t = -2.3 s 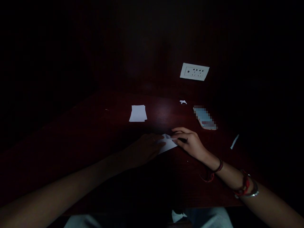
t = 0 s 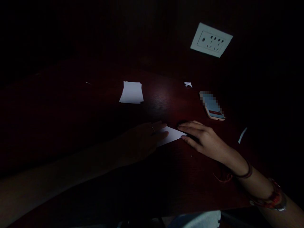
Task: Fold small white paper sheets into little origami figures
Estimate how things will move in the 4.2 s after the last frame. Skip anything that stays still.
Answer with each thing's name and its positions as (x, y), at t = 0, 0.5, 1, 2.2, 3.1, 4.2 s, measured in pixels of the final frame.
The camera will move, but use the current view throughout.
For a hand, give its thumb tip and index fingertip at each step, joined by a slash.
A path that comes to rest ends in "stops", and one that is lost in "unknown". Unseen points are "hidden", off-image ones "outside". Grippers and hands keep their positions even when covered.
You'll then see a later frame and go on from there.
folded white paper sheet: (170, 135) (170, 136) (172, 137) (165, 137) (169, 145) (166, 141)
left hand: (157, 143)/(168, 134) (155, 143)/(169, 135) (154, 145)/(173, 138) (154, 146)/(169, 140) (156, 141)/(165, 121) (154, 134)/(160, 124)
right hand: (186, 139)/(177, 130) (187, 137)/(180, 134) (189, 140)/(182, 138) (177, 138)/(167, 130) (183, 144)/(172, 134) (176, 143)/(171, 135)

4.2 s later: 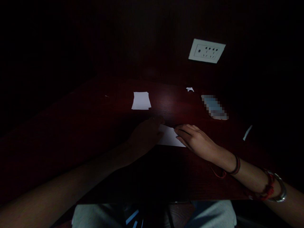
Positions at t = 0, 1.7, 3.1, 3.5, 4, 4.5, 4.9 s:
folded white paper sheet: (170, 137) (175, 138) (169, 138) (170, 138) (178, 142) (177, 140) (171, 134)
left hand: (160, 132)/(165, 124) (168, 139)/(171, 132) (149, 155)/(164, 148) (148, 147)/(161, 142) (167, 137)/(164, 134) (167, 129)/(167, 134) (162, 122)/(162, 129)
right hand: (179, 138)/(174, 132) (178, 136)/(171, 127) (178, 135)/(169, 128) (179, 136)/(169, 129) (180, 135)/(175, 128) (175, 129)/(172, 131) (189, 120)/(191, 124)

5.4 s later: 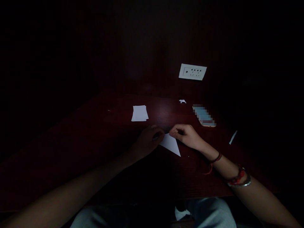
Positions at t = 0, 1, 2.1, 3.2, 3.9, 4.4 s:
left hand: (163, 135)/(165, 138) (163, 139)/(162, 141) (165, 135)/(167, 139) (162, 143)/(164, 136) (155, 146)/(169, 147) (155, 148)/(169, 148)
right hand: (171, 134)/(170, 136) (172, 135)/(172, 132) (171, 138)/(169, 139) (177, 137)/(173, 134) (175, 142)/(173, 143) (176, 145)/(175, 145)

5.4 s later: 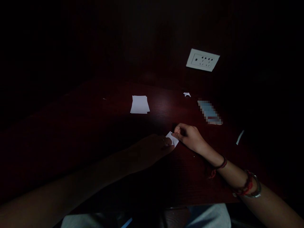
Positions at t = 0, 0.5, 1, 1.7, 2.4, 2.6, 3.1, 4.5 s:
left hand: (166, 153)/(175, 150) (168, 153)/(175, 150) (166, 155)/(178, 150) (156, 151)/(174, 148) (150, 145)/(170, 146) (150, 143)/(170, 146) (151, 144)/(169, 146) (154, 147)/(172, 147)
right hand: (175, 134)/(175, 135) (174, 133)/(174, 135) (172, 133)/(173, 135) (183, 148)/(175, 149) (181, 149)/(173, 150) (180, 149)/(173, 151) (185, 147)/(177, 147) (179, 134)/(177, 122)

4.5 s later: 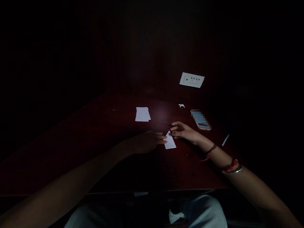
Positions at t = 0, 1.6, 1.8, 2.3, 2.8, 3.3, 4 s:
right hand: (173, 134)/(172, 126) (177, 143)/(170, 137) (178, 143)/(171, 140) (181, 142)/(175, 131) (173, 137)/(165, 128) (174, 138)/(167, 134) (185, 140)/(180, 136)

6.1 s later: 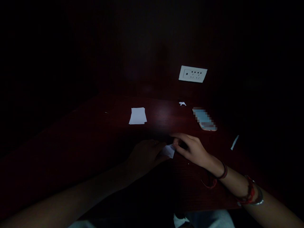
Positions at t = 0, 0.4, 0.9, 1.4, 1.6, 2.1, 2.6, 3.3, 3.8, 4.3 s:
folded white paper sheet: (169, 151) (167, 148) (167, 144) (167, 144) (168, 144) (167, 148) (167, 149) (170, 146) (174, 144) (171, 146)
left hand: (168, 155)/(168, 145) (156, 147)/(163, 141) (159, 147)/(164, 142) (160, 147)/(166, 143) (161, 148)/(168, 142) (160, 150)/(163, 142) (159, 150)/(163, 145) (159, 151)/(165, 142) (165, 162)/(171, 160) (166, 159)/(170, 154)
right hand: (175, 146)/(170, 136) (179, 141)/(175, 133) (179, 143)/(169, 132) (175, 144)/(170, 129) (176, 142)/(169, 132) (172, 149)/(169, 128) (171, 151)/(168, 130) (180, 145)/(173, 128) (180, 141)/(177, 128) (180, 141)/(174, 126)

